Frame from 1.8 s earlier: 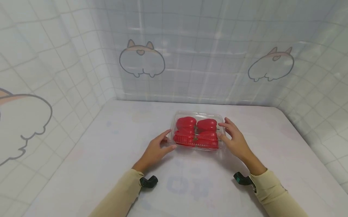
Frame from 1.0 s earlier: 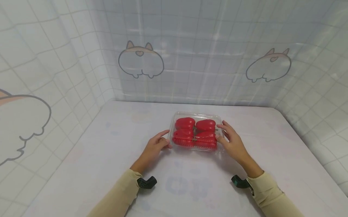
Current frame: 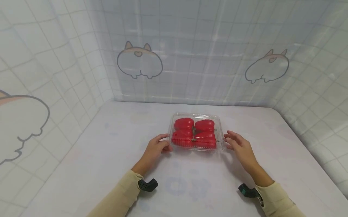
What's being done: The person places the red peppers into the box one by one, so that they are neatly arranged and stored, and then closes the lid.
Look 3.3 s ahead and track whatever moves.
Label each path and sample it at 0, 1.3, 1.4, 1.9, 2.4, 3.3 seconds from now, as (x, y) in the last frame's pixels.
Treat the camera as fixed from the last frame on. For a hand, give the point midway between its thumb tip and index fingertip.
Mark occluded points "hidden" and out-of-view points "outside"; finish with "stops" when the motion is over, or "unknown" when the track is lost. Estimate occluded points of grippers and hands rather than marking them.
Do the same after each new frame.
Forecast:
right hand: (223, 135) (217, 144) stops

